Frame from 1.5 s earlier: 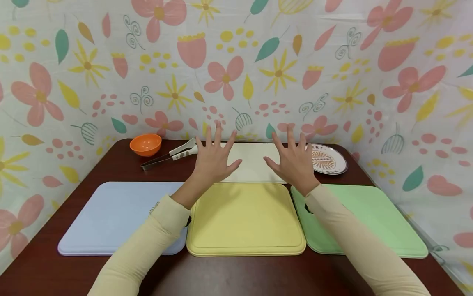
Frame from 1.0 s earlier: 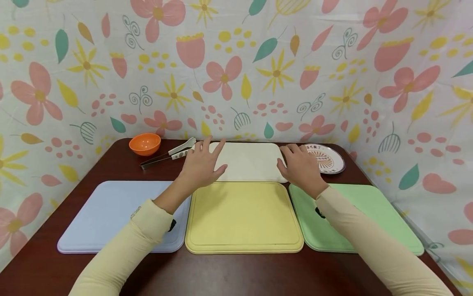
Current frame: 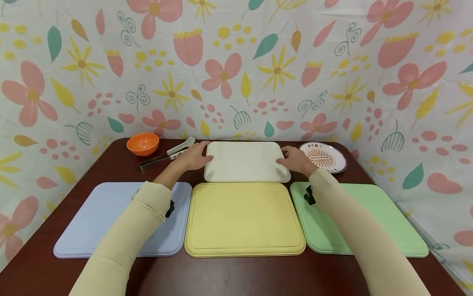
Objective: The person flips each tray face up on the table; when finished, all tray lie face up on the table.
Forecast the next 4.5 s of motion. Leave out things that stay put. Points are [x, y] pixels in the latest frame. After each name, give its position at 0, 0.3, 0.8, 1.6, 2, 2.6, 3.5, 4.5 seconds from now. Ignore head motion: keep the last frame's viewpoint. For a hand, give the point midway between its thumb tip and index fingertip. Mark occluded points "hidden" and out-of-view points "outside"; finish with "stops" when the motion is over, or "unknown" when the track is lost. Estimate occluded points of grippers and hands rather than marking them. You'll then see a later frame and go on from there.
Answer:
white tray: [247, 161] [247, 161] [247, 161] [246, 161] [246, 161] [247, 161] [246, 154] [249, 149]
left hand: [219, 149] [220, 152] [217, 155] [217, 152] [214, 149] [213, 148] [219, 136] [227, 119]

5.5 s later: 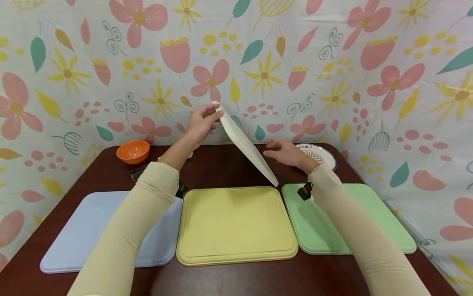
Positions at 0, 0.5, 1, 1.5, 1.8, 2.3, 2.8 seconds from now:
white tray: [245, 147] [249, 145] [259, 147] [262, 147] [259, 144] [258, 142] [264, 139]
left hand: [230, 108] [236, 103] [246, 99] [246, 95] [237, 96] [233, 110] [237, 120]
right hand: [271, 147] [260, 125] [249, 123] [256, 122] [252, 123] [253, 121] [263, 114]

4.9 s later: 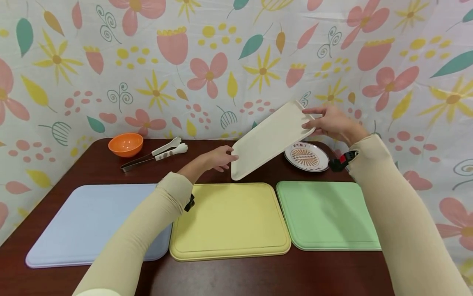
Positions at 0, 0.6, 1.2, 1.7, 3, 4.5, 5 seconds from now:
white tray: [269, 141] [267, 143] [263, 141] [252, 145] [238, 155] [237, 159] [237, 159]
left hand: [243, 154] [236, 156] [228, 147] [218, 144] [208, 154] [207, 153] [197, 156]
right hand: [310, 118] [310, 125] [312, 135] [299, 147] [281, 163] stops

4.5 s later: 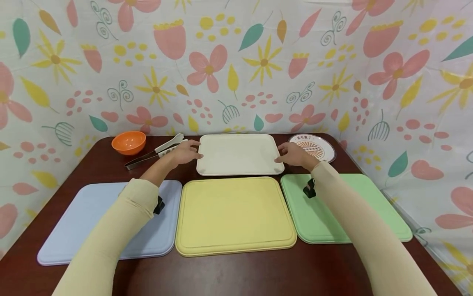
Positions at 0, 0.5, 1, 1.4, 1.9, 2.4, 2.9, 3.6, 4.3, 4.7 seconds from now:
yellow tray: [235, 214] [235, 214] [235, 214] [235, 214] [235, 214] [235, 214] [235, 215] [232, 208] [227, 201] [226, 198]
left hand: [209, 149] [199, 153] [195, 178] [196, 195] [201, 198] [202, 199] [201, 198] [193, 187] [187, 175] [192, 164]
right hand: [284, 154] [285, 156] [285, 179] [283, 190] [281, 193] [281, 194] [280, 197] [280, 203] [275, 199] [274, 198]

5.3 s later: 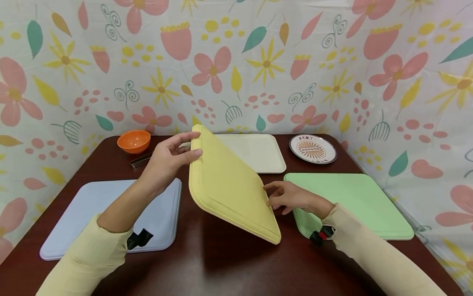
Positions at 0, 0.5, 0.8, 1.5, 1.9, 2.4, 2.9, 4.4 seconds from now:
yellow tray: [231, 187] [237, 182] [242, 179] [248, 175] [254, 175] [258, 177] [262, 176] [264, 173]
left hand: [208, 143] [225, 130] [234, 124] [252, 116] [264, 113] [270, 111] [273, 108] [237, 170]
right hand: [272, 195] [271, 197] [269, 199] [266, 202] [266, 197] [287, 169] [289, 130] [292, 133]

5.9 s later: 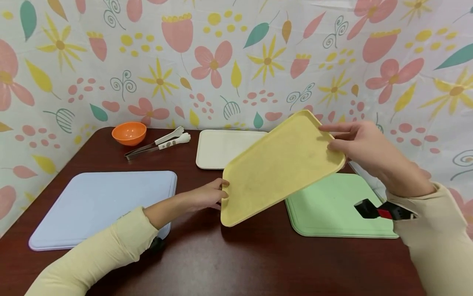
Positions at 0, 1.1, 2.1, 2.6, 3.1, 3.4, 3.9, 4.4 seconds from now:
yellow tray: [279, 169] [253, 175] [239, 188] [238, 194] [239, 199] [238, 199] stops
left hand: [236, 190] [203, 167] [198, 179] [197, 186] [199, 193] [200, 192] [201, 193] [198, 198]
right hand: [333, 137] [313, 175] [296, 186] [294, 187] [293, 188] [293, 188] [291, 190] [288, 192]

